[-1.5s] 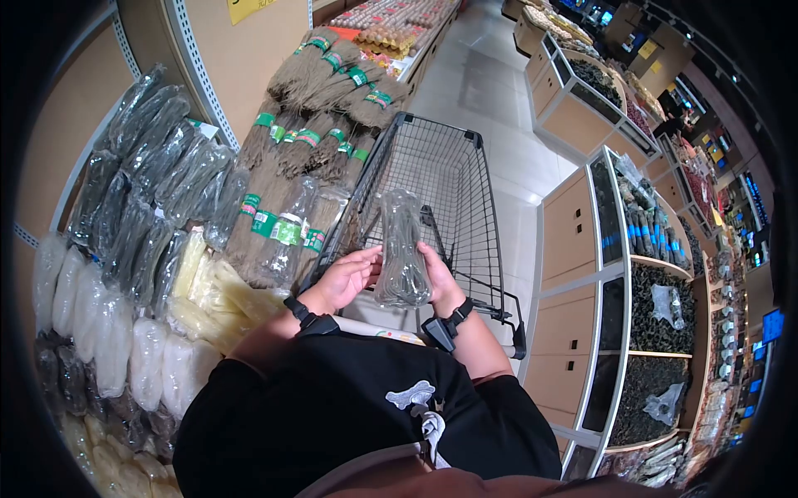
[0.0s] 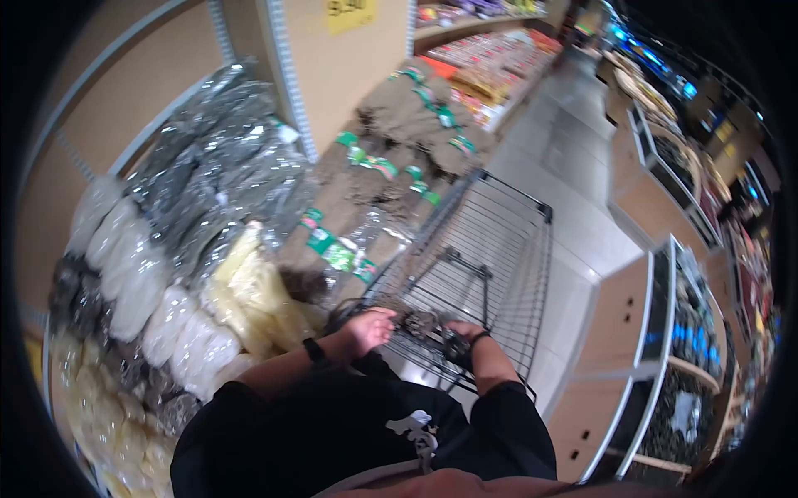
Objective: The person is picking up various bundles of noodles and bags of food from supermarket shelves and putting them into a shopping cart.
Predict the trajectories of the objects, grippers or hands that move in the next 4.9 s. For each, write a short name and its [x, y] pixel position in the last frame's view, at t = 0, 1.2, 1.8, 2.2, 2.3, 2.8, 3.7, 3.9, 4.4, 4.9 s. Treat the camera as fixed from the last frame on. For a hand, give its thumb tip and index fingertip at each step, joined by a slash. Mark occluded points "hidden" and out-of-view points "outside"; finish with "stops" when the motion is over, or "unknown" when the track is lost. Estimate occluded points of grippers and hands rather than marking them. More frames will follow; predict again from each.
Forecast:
gray glass noodle pack in clear plastic: [436, 336] [438, 396] [438, 396] [438, 396] [438, 396] [438, 396] [438, 396] [438, 396] hidden hidden
black wire shopping cart: [468, 276] [468, 276] [476, 294] [479, 292] [476, 292] [478, 301] [490, 308] stops
slim pale yellow noodle bundle: [277, 299] [277, 299] [271, 290] [268, 297] [273, 300] [353, 313] [448, 328] [485, 324] [462, 341] [460, 339]
slim pale yellow noodle bundle: [259, 309] [259, 309] [259, 309] [259, 309] [259, 309] [259, 309] [259, 309] [259, 309] [277, 309] [284, 303]
left hand: [385, 315]/[392, 314] [356, 290]/[361, 281] [305, 318]/[262, 297] [283, 313]/[259, 296] [277, 317]/[267, 295] [320, 322]/[365, 314] [360, 337]/[371, 307] [292, 302]/[294, 298] [293, 292]/[283, 306] [293, 295]/[285, 304]
right hand: [443, 328]/[443, 330] [500, 389]/[501, 372] [483, 405]/[489, 414] [487, 398]/[492, 408] [486, 398]/[491, 408] [462, 421]/[467, 430] [457, 336]/[436, 323] [489, 331]/[466, 322] [469, 348]/[448, 341] [466, 350]/[447, 342]

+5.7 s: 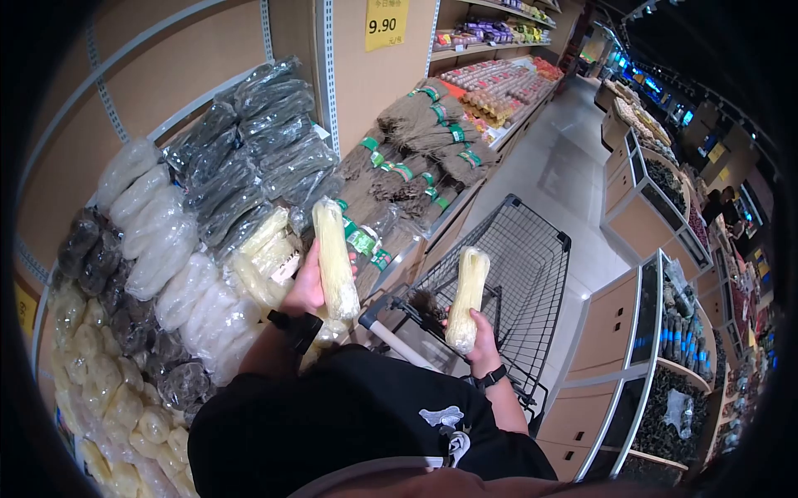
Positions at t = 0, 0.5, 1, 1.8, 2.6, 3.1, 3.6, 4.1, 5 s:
slim pale yellow noodle bundle: [466, 299] [465, 299] [460, 299] [460, 301] [455, 301] [491, 293] [511, 303] [488, 336] [471, 340]
slim pale yellow noodle bundle: [334, 259] [352, 239] [321, 245] [332, 279] [458, 289] [493, 284] [522, 300] [493, 331] [480, 334]
left hand: [311, 240]/[341, 243] [335, 246]/[365, 261] [325, 248]/[354, 255] [342, 257]/[347, 249] [439, 283]/[444, 271] [432, 289]/[441, 290] [425, 285]/[427, 290] [418, 291]/[420, 295] [407, 293]/[410, 297]
right hand: [472, 309]/[454, 305] [470, 308]/[452, 304] [463, 309]/[447, 305] [463, 311]/[449, 306] [461, 311]/[442, 301] [485, 304]/[466, 296] [515, 294]/[508, 300] [489, 327]/[486, 334] [465, 332]/[470, 330]

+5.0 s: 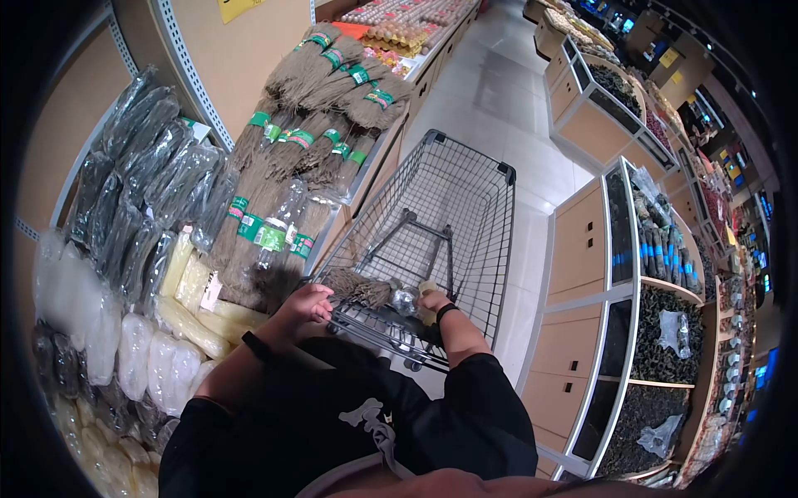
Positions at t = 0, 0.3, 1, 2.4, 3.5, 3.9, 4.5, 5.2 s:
black wire shopping cart: [426, 242] [426, 241] [430, 256] [440, 237] [432, 259] [408, 285] [394, 324] [401, 388]
slim pale yellow noodle bundle: [429, 301] [437, 301] [440, 328] hidden hidden hidden hidden hidden
left hand: [324, 293]/[331, 294] [325, 295]/[331, 295] [331, 294]/[337, 294] [338, 317]/[335, 311] [308, 354]/[309, 344] [277, 404]/[280, 397] [279, 436]/[282, 428] outside
right hand: [419, 295]/[425, 289] [439, 289]/[440, 288] [452, 326]/[454, 319] [473, 381]/[479, 371] [436, 418]/[448, 408] [417, 454]/[433, 443] [417, 488]/[429, 472] outside

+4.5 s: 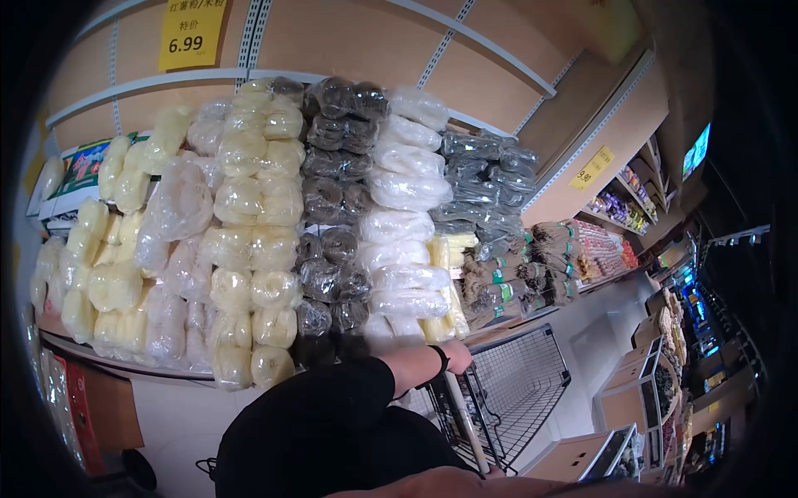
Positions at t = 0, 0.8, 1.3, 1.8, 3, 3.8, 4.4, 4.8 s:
black wire shopping cart: [505, 388] [483, 436] [450, 448] [409, 460] outside outside [175, 465] [149, 457]
left hand: [460, 371]/[460, 369] [413, 438]/[416, 429] unknown
right hand: [476, 474]/[484, 471] outside unknown

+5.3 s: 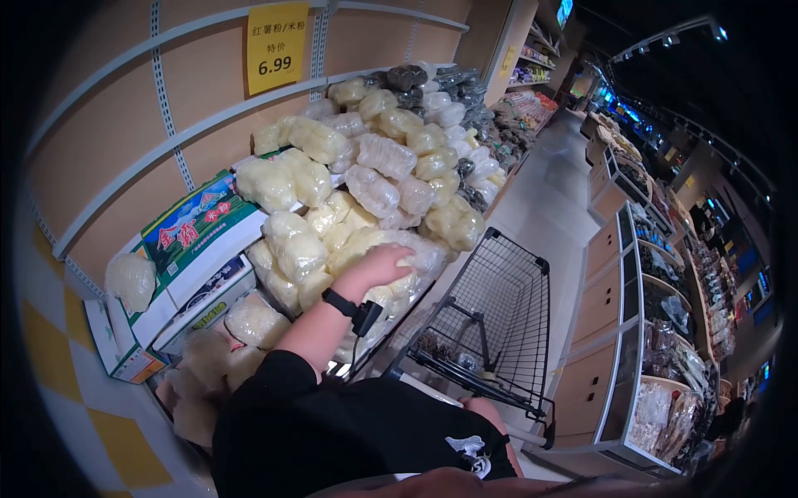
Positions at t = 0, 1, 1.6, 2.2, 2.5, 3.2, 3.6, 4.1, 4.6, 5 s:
large wrapped pack of rice noodle nests: [359, 253] [364, 251] [384, 260] [448, 341] [450, 346] [452, 357] [446, 356] stops
left hand: [411, 271]/[413, 253] [369, 263]/[359, 226] [360, 266]/[372, 242] [428, 330]/[446, 340] [432, 328]/[449, 342] [434, 328]/[454, 353] [425, 321]/[449, 336] [425, 330]/[440, 334] stops
right hand: [456, 411]/[460, 408] [456, 412]/[459, 408] [451, 408]/[456, 402] [436, 415]/[438, 406] [497, 371]/[489, 363] [503, 356]/[483, 343] [499, 356]/[488, 345] [486, 359]/[479, 345] stops

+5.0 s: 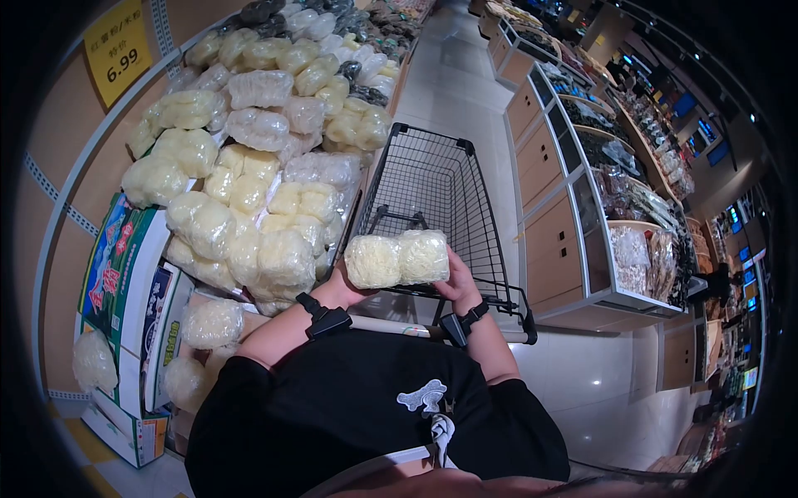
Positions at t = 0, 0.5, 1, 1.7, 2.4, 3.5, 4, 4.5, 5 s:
right hand: [443, 248]/[429, 239] [447, 250]/[432, 235] [449, 262]/[428, 239] [451, 262]/[428, 239] [450, 264]/[428, 241] [452, 251]/[433, 248] [451, 247]/[430, 244] stops

